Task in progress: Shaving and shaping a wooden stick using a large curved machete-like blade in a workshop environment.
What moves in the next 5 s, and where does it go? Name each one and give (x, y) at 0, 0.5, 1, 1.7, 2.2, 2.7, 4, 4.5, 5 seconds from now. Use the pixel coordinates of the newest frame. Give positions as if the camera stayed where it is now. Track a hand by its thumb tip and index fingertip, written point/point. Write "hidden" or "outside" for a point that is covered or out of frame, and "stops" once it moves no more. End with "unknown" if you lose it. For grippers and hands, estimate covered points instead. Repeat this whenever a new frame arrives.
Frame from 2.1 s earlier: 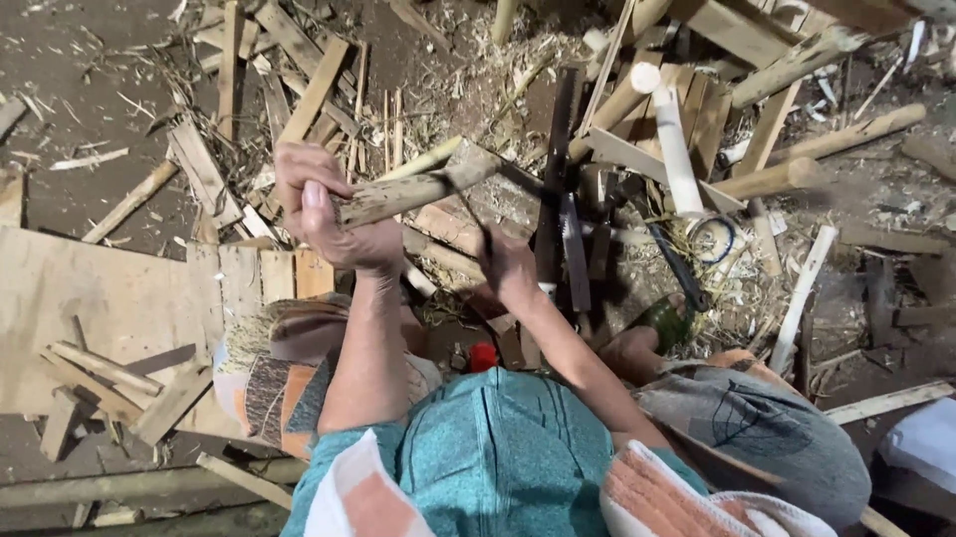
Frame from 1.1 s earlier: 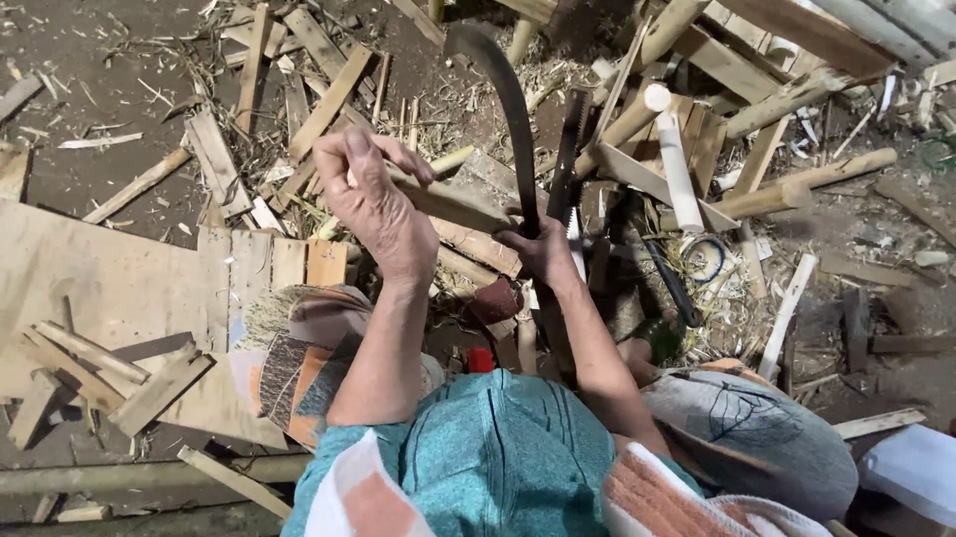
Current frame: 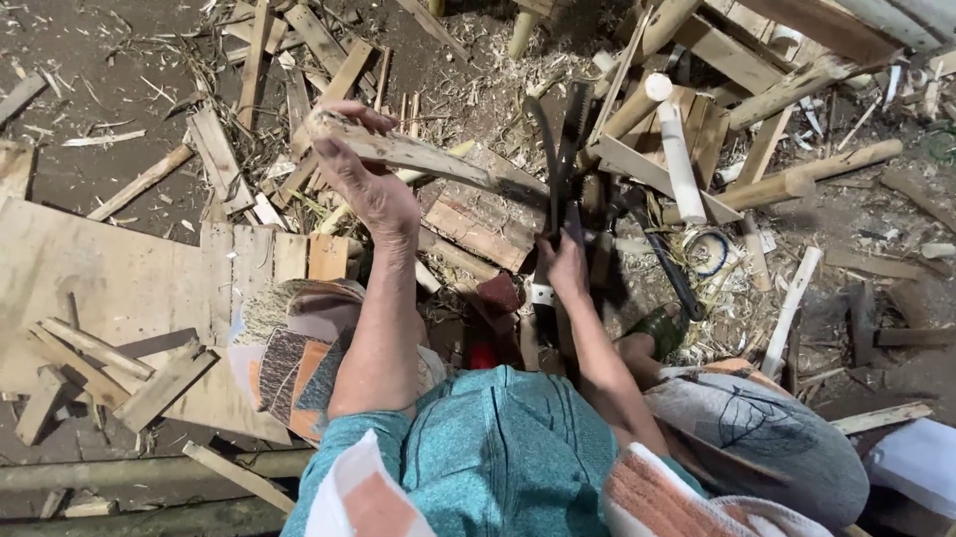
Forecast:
pale wooden stick: (426, 158) (429, 171) (431, 164) (409, 156) (395, 162) (413, 176) (413, 176) (428, 171) (448, 158)
curved machete blade: (551, 179) (567, 204) (566, 217) (553, 205) (553, 205) (553, 205) (553, 205) (553, 205) (560, 201)
small sandpaper piece, red with olive backing: (497, 294) (497, 294) (497, 294) (497, 294) (489, 308) (474, 168) (479, 163) (501, 209) (497, 226)
left hand: (327, 145)/(362, 117) (300, 157)/(370, 140) (317, 147)/(360, 131) (314, 147)/(340, 123) (304, 148)/(312, 129) (322, 152)/(339, 137) (306, 147)/(331, 145) (311, 140)/(337, 133) (323, 135)/(359, 127)
right hand: (543, 241)/(547, 237) (554, 262)/(573, 253) (558, 261)/(573, 260) (498, 271)/(517, 274) (493, 300)/(504, 299) (475, 202)/(480, 201) (473, 225)/(464, 187) (494, 246)/(498, 228) (552, 268)/(566, 258)

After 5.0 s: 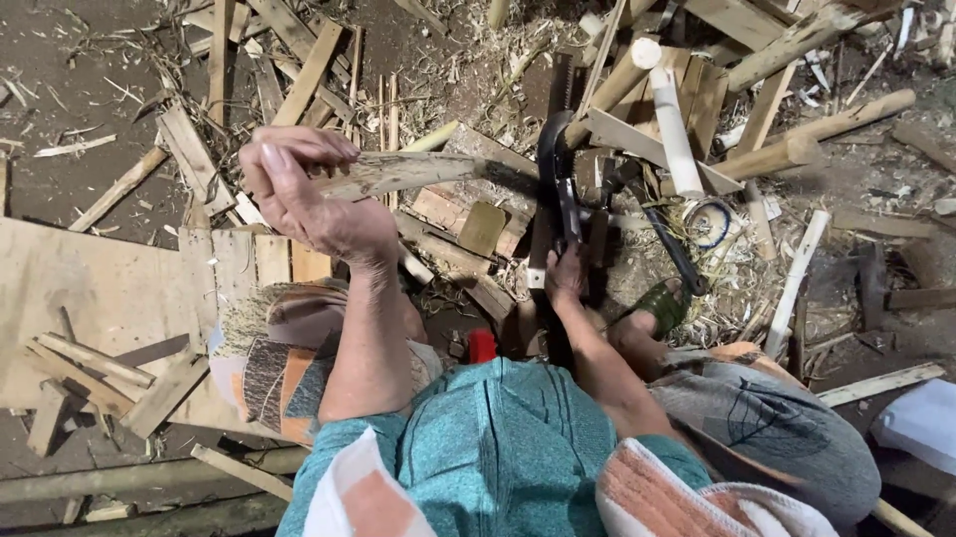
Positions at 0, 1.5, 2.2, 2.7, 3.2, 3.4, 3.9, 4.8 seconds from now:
pale wooden stick: (411, 170) (374, 187) (365, 189) (366, 182) (374, 174) (374, 183) (376, 173) (340, 169)
curved machete blade: (553, 186) (428, 204) (447, 193) (439, 191) (428, 173) (462, 179) (421, 170) (430, 165)
left hand: (267, 158)/(308, 145) (272, 178)/(287, 175) (249, 179)/(272, 179) (248, 174)/(260, 169) (253, 175)/(280, 173) (253, 190)/(275, 180) (263, 186)/(291, 181) (233, 178)/(264, 179)
right hand: (550, 253)/(565, 241) (457, 258)/(462, 253) (471, 252)/(484, 247) (466, 252)/(477, 242) (459, 241)/(470, 234) (477, 243)/(488, 235) (449, 233)/(463, 230) (457, 235)/(471, 231)

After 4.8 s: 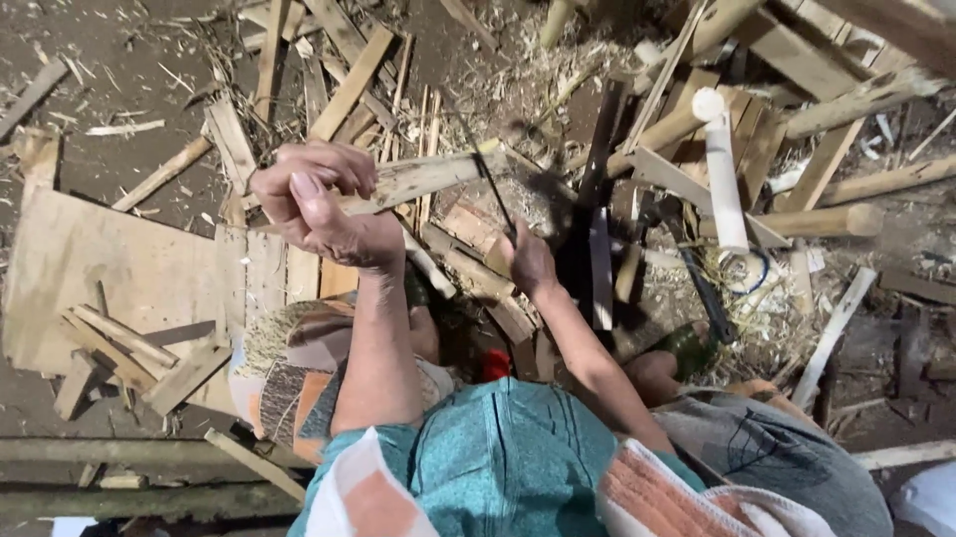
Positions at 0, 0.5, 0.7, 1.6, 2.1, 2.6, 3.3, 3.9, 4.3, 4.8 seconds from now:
pale wooden stick: (406, 179) (407, 180) (408, 175) (392, 173) (381, 168) (384, 174) (389, 172) (397, 163) (398, 162) (387, 156)
curved machete blade: (487, 175) (483, 172) (476, 180) (497, 180) (482, 169) (484, 178) (496, 171) (482, 169) (462, 163) (490, 170)
left hand: (301, 180)/(329, 182) (290, 183)/(319, 187) (290, 177)/(319, 180) (268, 169)/(294, 165) (249, 168)/(281, 168) (255, 164)/(283, 158) (261, 156)/(293, 157) (268, 155)/(301, 155) (274, 153)/(310, 156) (268, 152)/(303, 150)

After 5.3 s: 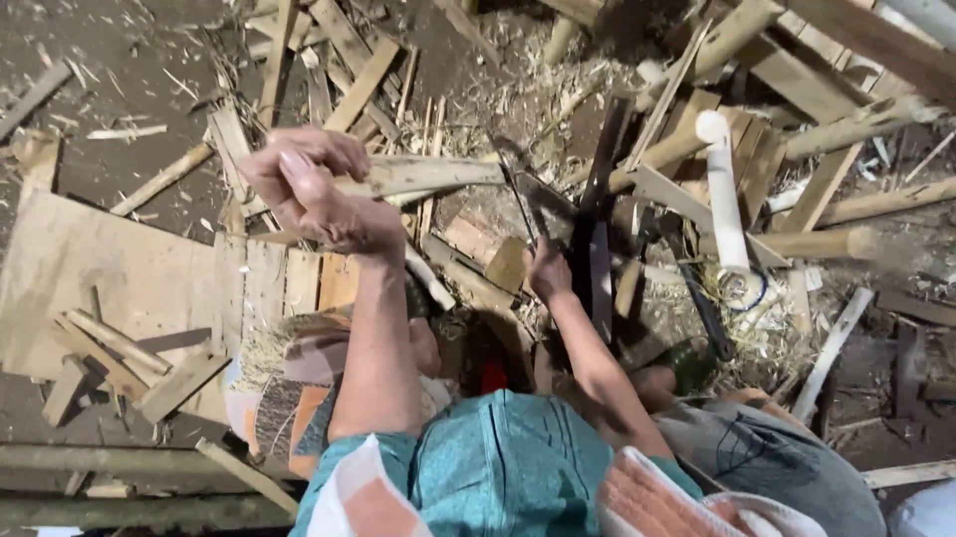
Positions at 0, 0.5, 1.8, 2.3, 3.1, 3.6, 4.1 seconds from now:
pale wooden stick: (400, 175) (401, 162) (421, 75) (462, 89) (516, 92) (513, 92) (521, 81)
curved machete blade: (517, 195) (500, 190) (511, 163) (538, 146) (533, 171) (529, 174) (532, 162)
left hand: (282, 159)/(309, 154) (277, 145)/(302, 146) outside outside (507, 21)/outside (499, 1)/outside (505, 2)/outside
right hand: (522, 242)/(534, 239) (510, 245)/(521, 242) (518, 234)/(533, 220) (543, 223)/(569, 194) (541, 227)/(542, 221) (539, 226)/(542, 223) (541, 223)/(547, 213)

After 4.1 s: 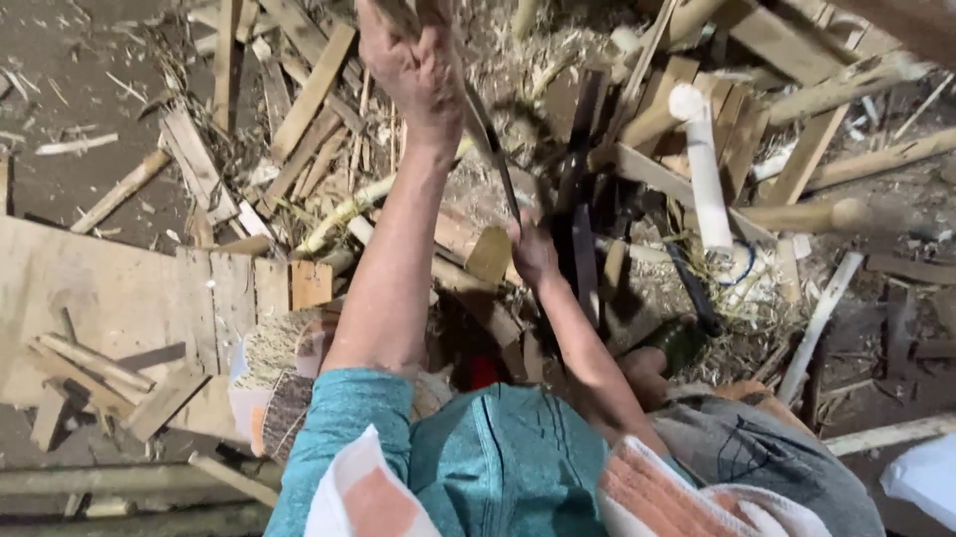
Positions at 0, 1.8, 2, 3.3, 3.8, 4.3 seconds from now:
pale wooden stick: (465, 97) hidden (447, 113) (437, 116) stops
curved machete blade: (500, 164) (501, 131) (506, 172) (503, 170) (503, 157) (512, 189)
right hand: (515, 226)/(520, 214) (517, 212)/(522, 216) (519, 235)/(526, 236) (515, 231)/(522, 220) (519, 229)/(522, 219) (522, 240)/(525, 237)

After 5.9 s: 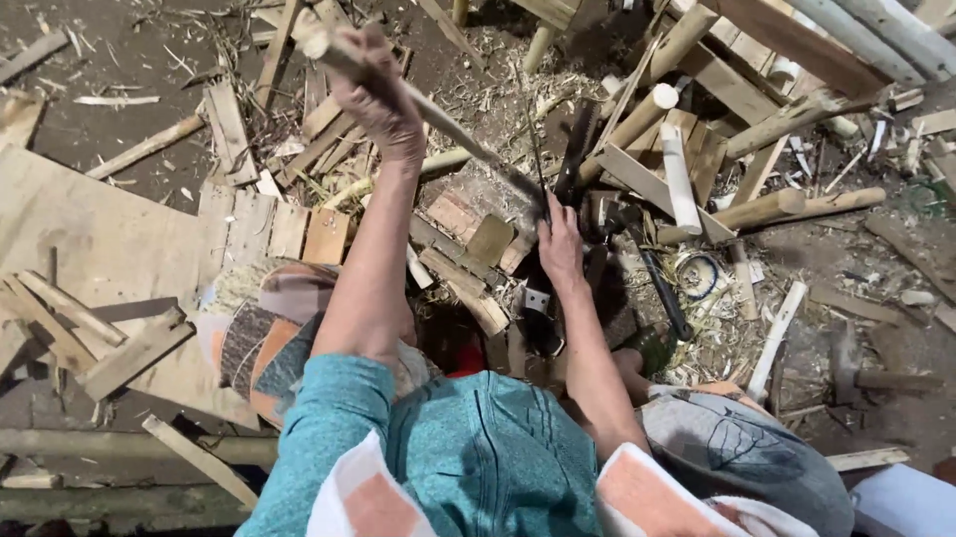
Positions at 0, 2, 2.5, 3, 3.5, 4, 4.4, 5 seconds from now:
pale wooden stick: (430, 113) hidden hidden (418, 131) (412, 151) (407, 153) stops
curved machete blade: (536, 154) (515, 181) (516, 180) (496, 189) (415, 159) (455, 190) (454, 173) (459, 183)
right hand: (544, 226)/(548, 192) (521, 243)/(525, 228) (524, 248)/(529, 225) (510, 248)/(512, 221) (478, 257)/(472, 242) (474, 253)/(467, 246) (479, 253)/(477, 230) (475, 248)/(474, 230)

